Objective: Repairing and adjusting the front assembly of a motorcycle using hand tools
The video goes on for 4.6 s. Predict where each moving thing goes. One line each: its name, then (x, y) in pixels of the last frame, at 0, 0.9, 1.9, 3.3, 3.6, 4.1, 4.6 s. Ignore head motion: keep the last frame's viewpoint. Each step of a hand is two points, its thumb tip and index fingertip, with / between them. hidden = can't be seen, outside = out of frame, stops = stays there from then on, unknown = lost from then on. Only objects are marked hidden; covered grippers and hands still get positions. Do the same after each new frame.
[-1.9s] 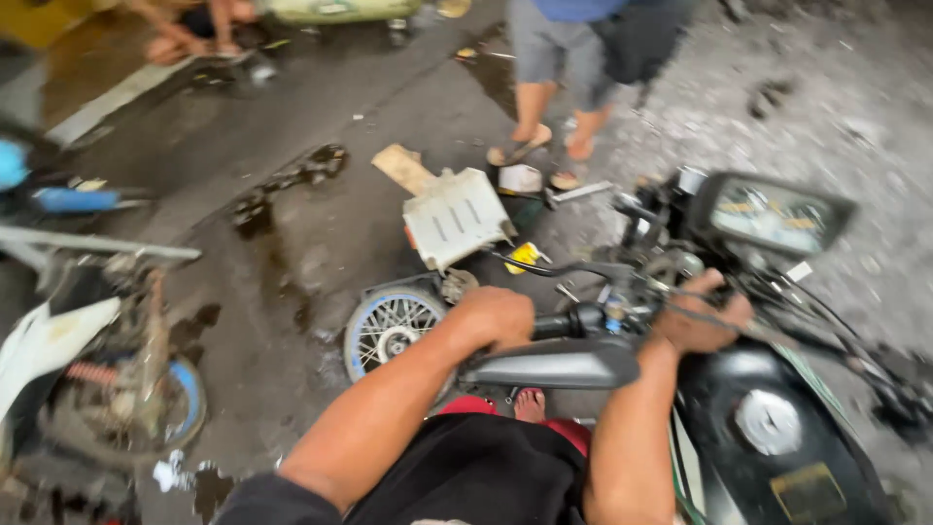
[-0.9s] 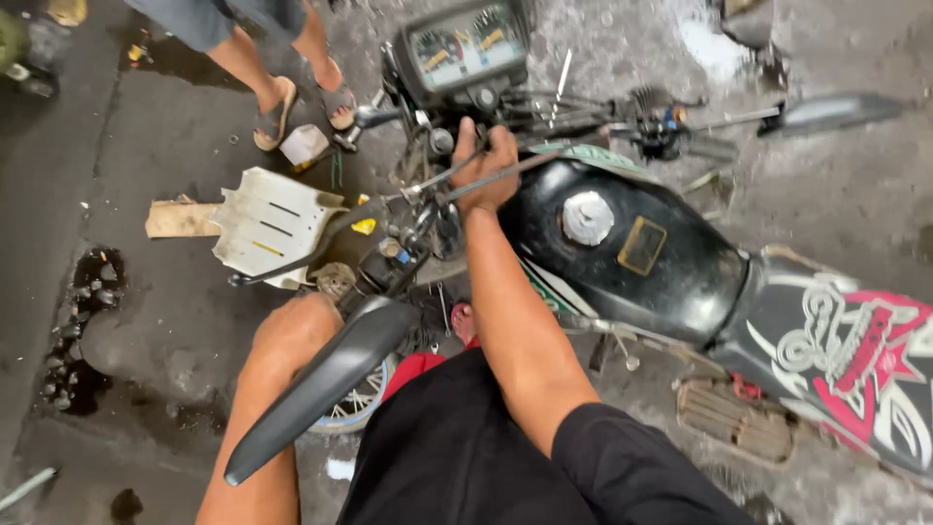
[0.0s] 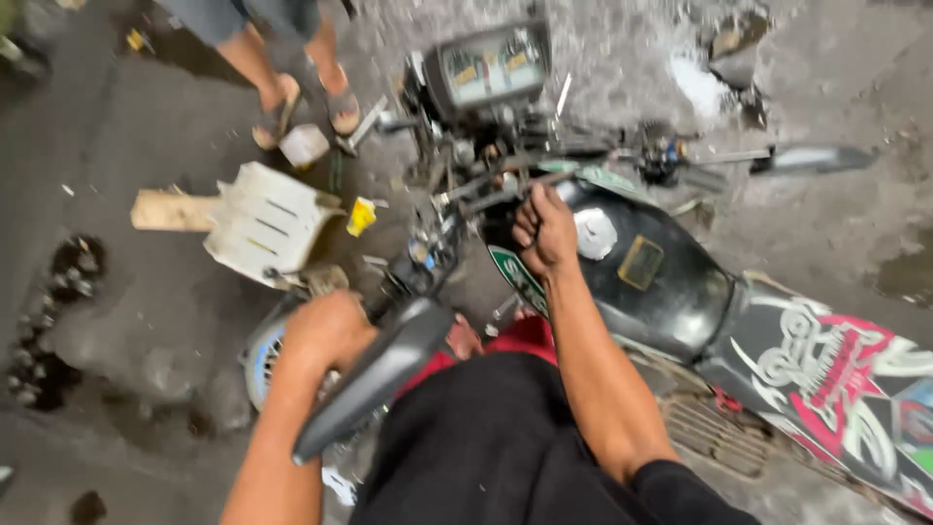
motorcycle handlebar with mirrors: (525, 178) (545, 179) (554, 189) (547, 144) (530, 157) (539, 144) (549, 143)
small metal socket: hidden (531, 193) (536, 212) (572, 172) stops
left hand: (383, 323)/(360, 323) (527, 198)/(520, 171) (435, 290)/(378, 263) (444, 226)/(392, 235) (444, 230)/(393, 240) (447, 224)/(397, 234) (450, 220)/(403, 228)
right hand: (536, 173)/(540, 195) (539, 181)/(531, 199) (534, 186)/(536, 200) (557, 175)/(574, 162) (518, 157)/(539, 156) (544, 154)/(556, 152) (586, 164)/(580, 159)

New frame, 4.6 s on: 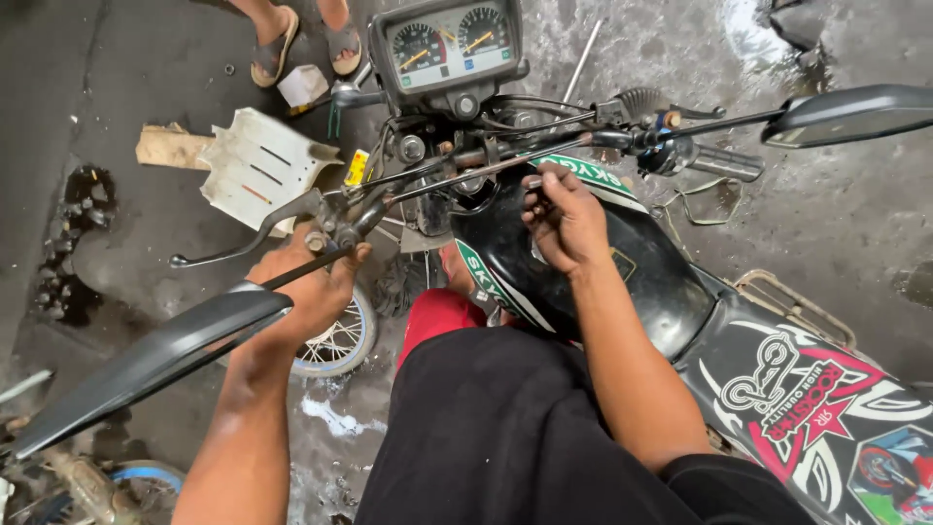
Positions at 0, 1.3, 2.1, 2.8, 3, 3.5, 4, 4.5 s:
left hand: (366, 247)/(321, 249) (371, 255)/(322, 243) (355, 256)/(329, 241) (352, 258)/(323, 249) (345, 274)/(315, 232) (341, 284)/(323, 259) (357, 262)/(318, 244) (362, 266)/(320, 244)
right hand: (546, 176)/(543, 168) (505, 148)/(516, 146) (499, 140)/(515, 139) (498, 132)/(514, 137) (501, 135)/(519, 135) (506, 135)/(522, 139) (500, 136)/(514, 139) (501, 151)/(508, 146)

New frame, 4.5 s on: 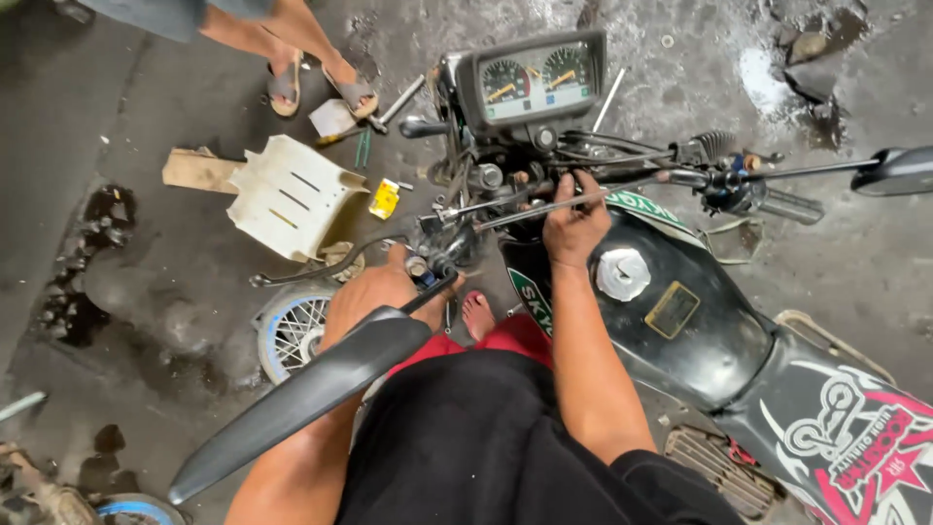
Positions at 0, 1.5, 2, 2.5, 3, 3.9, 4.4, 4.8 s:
motorcycle handlebar with mirrors: (561, 194) (567, 202) (592, 188) (581, 189) (573, 187) (564, 189) (574, 190) (577, 197)
left hand: (454, 285)/(404, 262) (460, 287)/(410, 273) (465, 272)/(405, 264) (464, 268)/(406, 264) (465, 269)/(411, 261) (454, 284)/(413, 267) (467, 278)/(417, 270) (469, 287)/(416, 272)
right hand: (571, 177)/(579, 173) (564, 178)/(594, 180) (585, 228)/(606, 200) (576, 207)/(576, 206) (561, 191)/(582, 206) (566, 197)/(587, 205) stops

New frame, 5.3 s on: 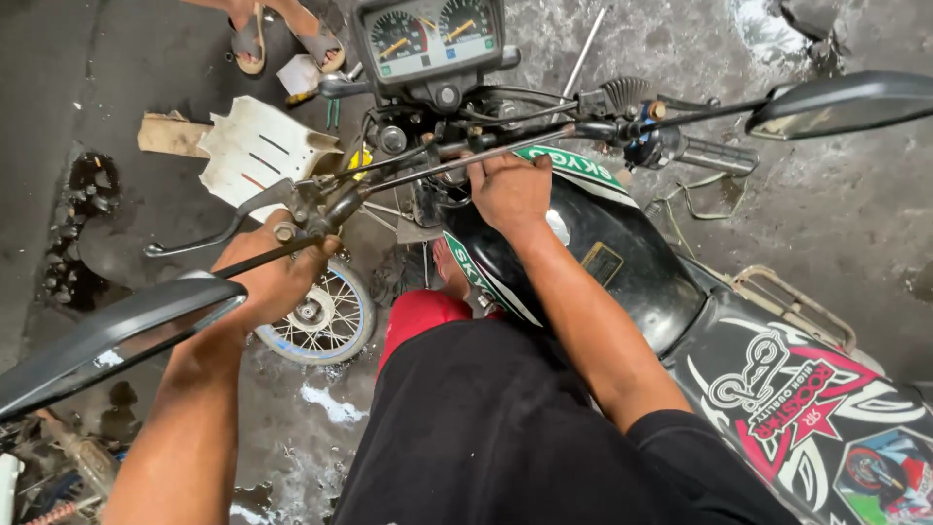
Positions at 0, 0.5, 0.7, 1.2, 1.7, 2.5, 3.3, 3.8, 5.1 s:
left hand: (336, 239)/(299, 247) (325, 241)/(295, 243) (325, 237)/(289, 244) (326, 233)/(293, 240) (329, 235)/(304, 231) (344, 229)/(301, 235) (355, 249)/(368, 231) (364, 214)/(380, 191) (383, 205)/(391, 218)
right hand: (467, 163)/(488, 169) (469, 167)/(486, 157) (467, 163)/(484, 164) (469, 158)/(487, 164) (466, 158)/(488, 162) (471, 156)/(490, 165) (471, 132)/(480, 128) (458, 133)/(486, 139) (479, 115)/(508, 108)

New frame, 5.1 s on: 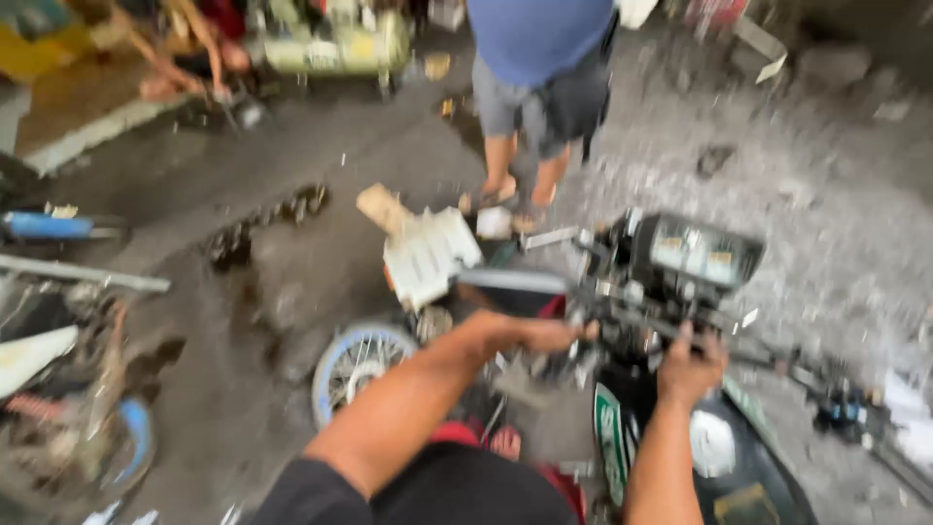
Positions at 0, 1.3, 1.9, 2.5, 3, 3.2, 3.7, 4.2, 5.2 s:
left hand: (591, 332)/(586, 345) (605, 326)/(592, 337) (604, 322)/(612, 310) (602, 322)/(610, 311) (597, 326)/(605, 314) (605, 324)/(614, 323) (607, 323)/(613, 320) (616, 335)/(621, 318) (540, 284)/(538, 311)

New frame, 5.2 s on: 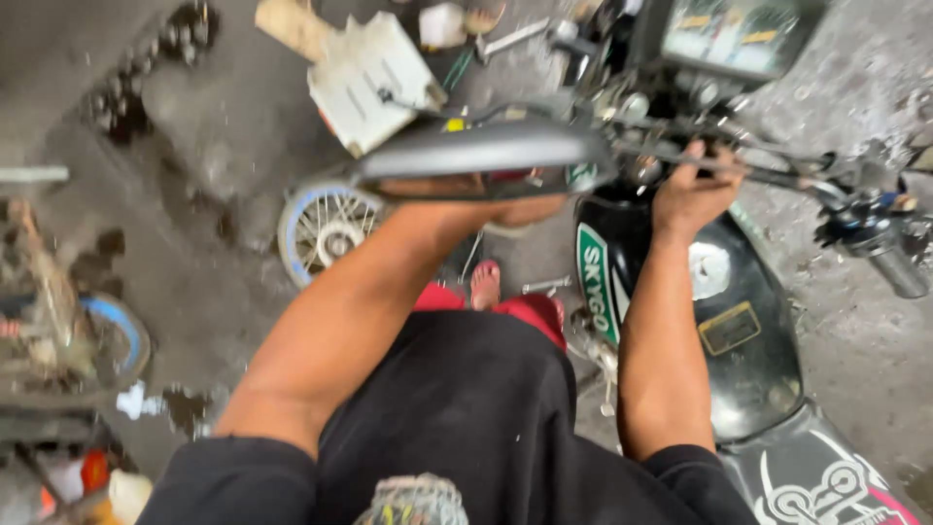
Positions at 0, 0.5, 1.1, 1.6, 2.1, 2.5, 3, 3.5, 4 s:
motorcycle handlebar with mirrors: (707, 163) (711, 160) (699, 158) (689, 159) (691, 161) (716, 159) (698, 169) (694, 159) (692, 160)
left hand: (503, 112)/(505, 152) (494, 103)/(519, 134) (578, 181)/(535, 186) (591, 177)/(592, 157) (589, 160)/(597, 147) (583, 201)/(607, 175) (593, 177)/(602, 164) (581, 174)/(594, 163) (550, 211)/(519, 194)
right hand: (698, 139)/(713, 142) (698, 138)/(706, 150) (692, 139)/(698, 147) (689, 138)/(696, 150) (679, 163)/(708, 175) (676, 169)/(690, 177) (670, 171)/(693, 181) (680, 160)/(690, 174) (743, 251)/(756, 263)

